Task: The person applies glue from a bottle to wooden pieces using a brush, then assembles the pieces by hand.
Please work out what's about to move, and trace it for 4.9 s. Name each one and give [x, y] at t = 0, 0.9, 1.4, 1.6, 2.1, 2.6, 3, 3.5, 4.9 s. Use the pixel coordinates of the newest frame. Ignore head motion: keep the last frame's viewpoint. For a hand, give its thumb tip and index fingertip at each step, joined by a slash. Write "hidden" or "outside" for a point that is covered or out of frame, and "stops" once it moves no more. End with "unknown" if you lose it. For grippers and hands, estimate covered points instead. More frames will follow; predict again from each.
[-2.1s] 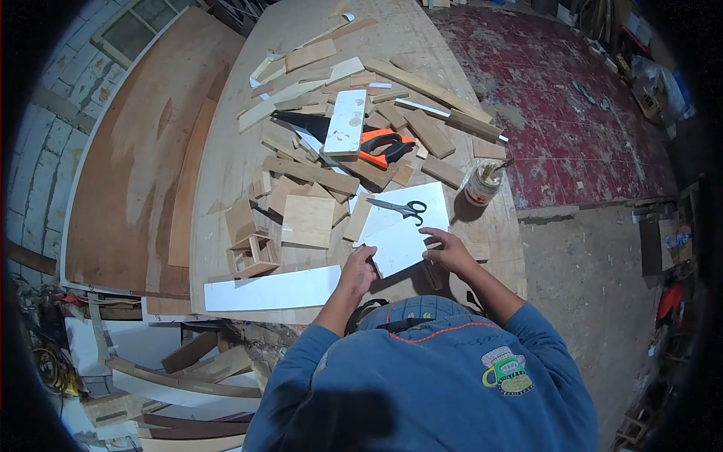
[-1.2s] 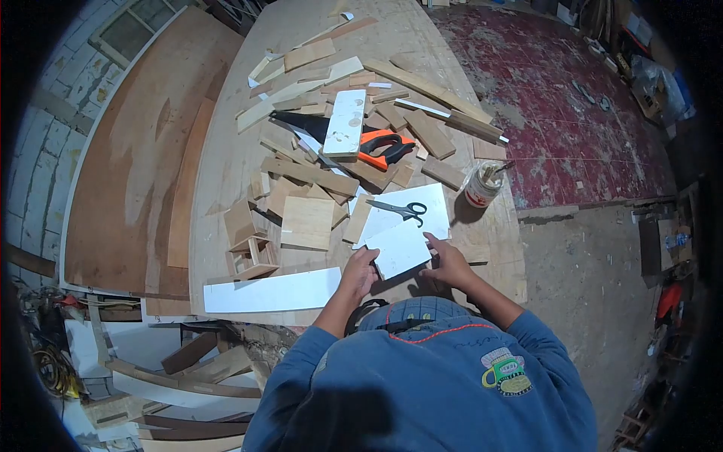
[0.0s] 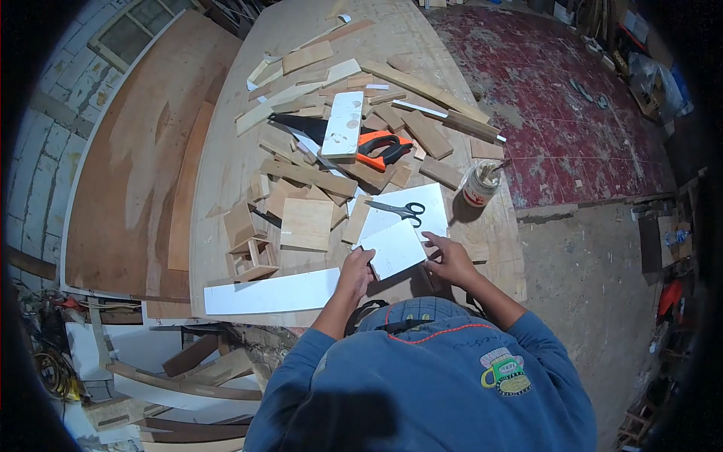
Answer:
brown rectangular wood piece: [427, 271] [418, 249] [417, 248] [422, 251] [425, 268] [427, 274] [428, 275] [429, 275] [411, 253]
left hand: [372, 250]/[377, 246] [364, 251]/[371, 245] [369, 251]/[374, 246] [372, 250]/[376, 246] [373, 248]/[378, 242] [365, 244]/[376, 246] [364, 244]/[376, 245] [366, 245]/[376, 245] [394, 275]/[374, 227]
right hand: [426, 266]/[424, 237] [418, 273]/[421, 247] [419, 275]/[421, 244] [417, 274]/[420, 232] [419, 262]/[419, 233] [419, 260]/[421, 234] [419, 260]/[420, 236] [421, 257]/[421, 241] [412, 279]/[416, 239]

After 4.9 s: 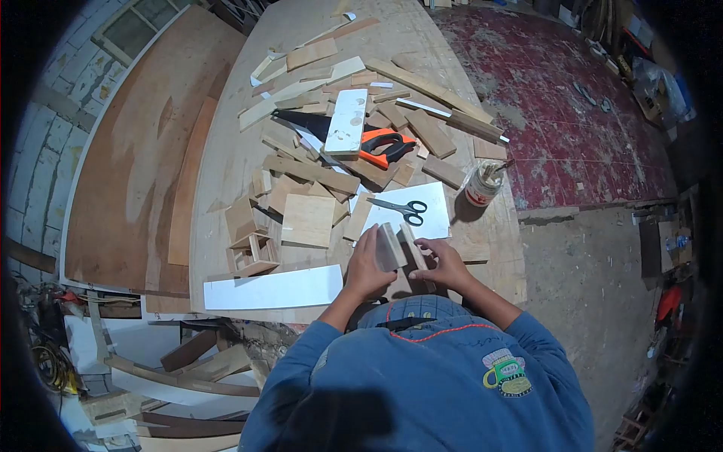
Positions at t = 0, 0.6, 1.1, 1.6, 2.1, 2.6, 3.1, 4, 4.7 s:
small white-faced square board: [390, 246] [373, 271] [376, 270] [369, 269] [374, 269] [372, 270] [369, 269] [369, 270] [364, 265]
large white rectangular panel: [409, 212] [409, 212] [409, 212] [409, 212] [409, 212] [409, 212] [409, 212] [381, 201] [426, 244]
black-handled scissors: [403, 209] [403, 209] [403, 209] [403, 209] [403, 209] [403, 209] [395, 200] [403, 175] [403, 175]
brown rectangular wood piece: [412, 251] [406, 255] [402, 249] [403, 251] [405, 248] [415, 209] stops
left hand: [395, 273]/[376, 224] [382, 298]/[371, 245] [386, 296]/[374, 244] [379, 294]/[364, 244] [382, 289]/[366, 243] [383, 291]/[366, 243] [382, 292]/[363, 245] [381, 292]/[365, 245] [375, 292]/[357, 241]
right hand: [413, 277]/[418, 237] [426, 271]/[420, 246] [428, 258]/[418, 246] [430, 256]/[423, 247] [432, 258]/[426, 240] [442, 264]/[437, 250] [413, 208]/[412, 185] [445, 198]/[449, 187] [485, 241]/[489, 235]

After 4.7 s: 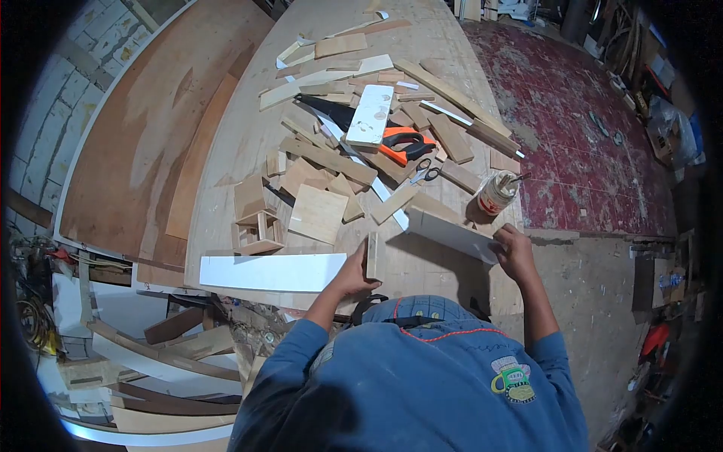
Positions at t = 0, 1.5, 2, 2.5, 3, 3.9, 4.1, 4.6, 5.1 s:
small white-faced square board: [373, 257] [379, 259] [377, 258] [379, 259] [378, 258] [381, 259] [380, 258] [384, 258] [389, 258]
large white rectangular panel: [452, 235] [421, 240] [412, 239] [406, 238] [407, 239] [390, 237] [391, 237] [387, 236] [367, 235]
left hand: [380, 285]/[369, 232] [384, 284]/[371, 237] [392, 279]/[376, 248] [391, 276]/[381, 260] [388, 279]/[380, 262] [391, 284]/[382, 257] [390, 284]/[382, 258] [394, 283]/[380, 252] [389, 286]/[377, 264]
right hand: [495, 247]/[499, 241] [468, 244]/[461, 235] [458, 240]/[448, 231] [451, 248]/[439, 232] [452, 242]/[437, 231] [416, 240]/[399, 230] [417, 240]/[399, 231] [406, 246]/[394, 231] [391, 244]/[390, 229]

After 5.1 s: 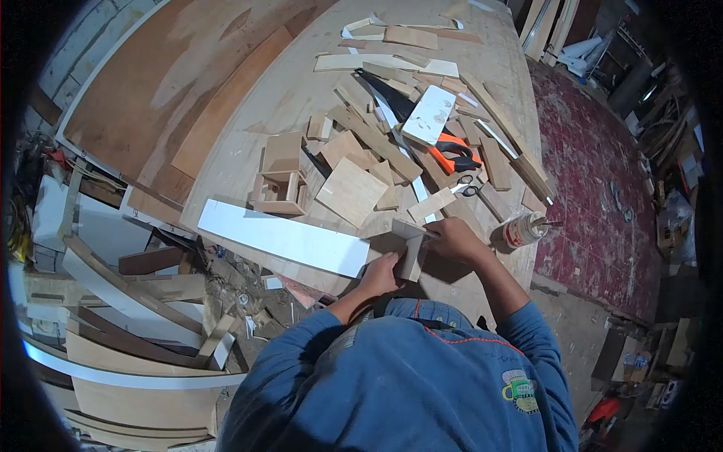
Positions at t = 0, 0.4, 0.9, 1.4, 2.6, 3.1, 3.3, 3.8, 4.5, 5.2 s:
small white-faced square board: [411, 258] [411, 257] [409, 256] [410, 255] [409, 258] [412, 258] [413, 259] [403, 246] [393, 234] [390, 235]
large white rectangular panel: [416, 232] [412, 230] [410, 230] [412, 229] [425, 236] [435, 240] [437, 241] [437, 235] [442, 217] [433, 207]
left hand: [403, 285]/[397, 260] [403, 287]/[394, 261] [416, 288]/[397, 242] [419, 279]/[408, 233] [411, 283]/[397, 249] [415, 287]/[397, 246] [417, 287]/[401, 243] [404, 265]/[399, 256] [396, 253]/[395, 247] [394, 254]/[394, 252]
right hand: [427, 246]/[427, 231] [424, 243]/[423, 230] [424, 243]/[423, 228] [420, 244]/[424, 231] [457, 252]/[447, 242] [475, 265]/[473, 239] [478, 267]/[475, 249] [475, 259]/[473, 247] [471, 242]/[469, 232] [457, 230]/[453, 224]

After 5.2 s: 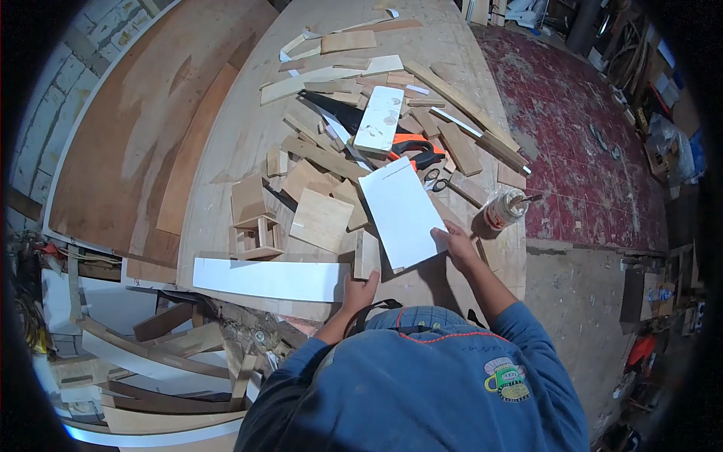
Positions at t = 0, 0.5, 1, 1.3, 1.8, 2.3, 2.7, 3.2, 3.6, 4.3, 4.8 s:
small white-faced square board: [366, 254] [367, 255] [368, 253] [366, 252] [363, 246] [369, 252] [407, 250] [427, 259] [427, 262] [413, 261] [400, 261]
large white rectangular panel: [403, 214] [403, 217] [404, 221] [403, 221] [426, 247] [410, 248] [412, 247] [407, 252] [406, 264] [393, 257] [395, 259]
left hand: [375, 272]/[375, 269] [387, 270]/[380, 262] [384, 285]/[382, 267] [383, 274]/[364, 233] [377, 272]/[348, 225] [384, 269]/[359, 232] [400, 256]/[379, 236] [376, 251]/[359, 221] [374, 259]/[375, 253] [357, 257]/[361, 252] [362, 262]/[364, 253]
right hand: [432, 231]/[428, 225] [425, 245]/[421, 232] [426, 247]/[423, 235] [426, 247]/[423, 235] [464, 259]/[457, 251] [444, 246]/[446, 225] [418, 261]/[418, 246] [437, 269]/[440, 260] [435, 271]/[443, 258] [426, 275]/[435, 248] [411, 273]/[424, 243]

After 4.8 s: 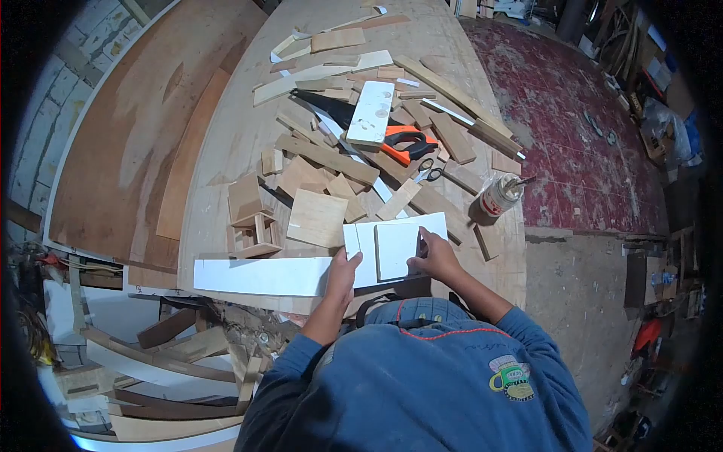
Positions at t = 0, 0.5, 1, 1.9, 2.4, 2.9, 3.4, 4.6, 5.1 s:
small white-faced square board: [398, 251] [389, 251] [390, 248] [420, 255] [425, 257] [406, 245] [397, 250] [398, 255] [397, 259]
large white rectangular panel: [393, 249] [394, 248] [395, 247] [393, 248] [396, 237] [400, 218] [397, 222] stops
left hand: [360, 253]/[362, 245] [357, 251]/[364, 241] [355, 251]/[363, 241] [358, 237]/[360, 230] [362, 217]/[363, 214] [381, 241]/[381, 234] [383, 243]/[382, 233] [391, 269]/[380, 225] [394, 284]/[395, 237]
right hand: [410, 262]/[421, 232] [403, 264]/[413, 227] [402, 266]/[415, 224] [425, 284]/[413, 235] [429, 249]/[428, 227] [422, 229]/[417, 231] [421, 275]/[410, 215] [445, 254]/[444, 241] [425, 249]/[424, 248]

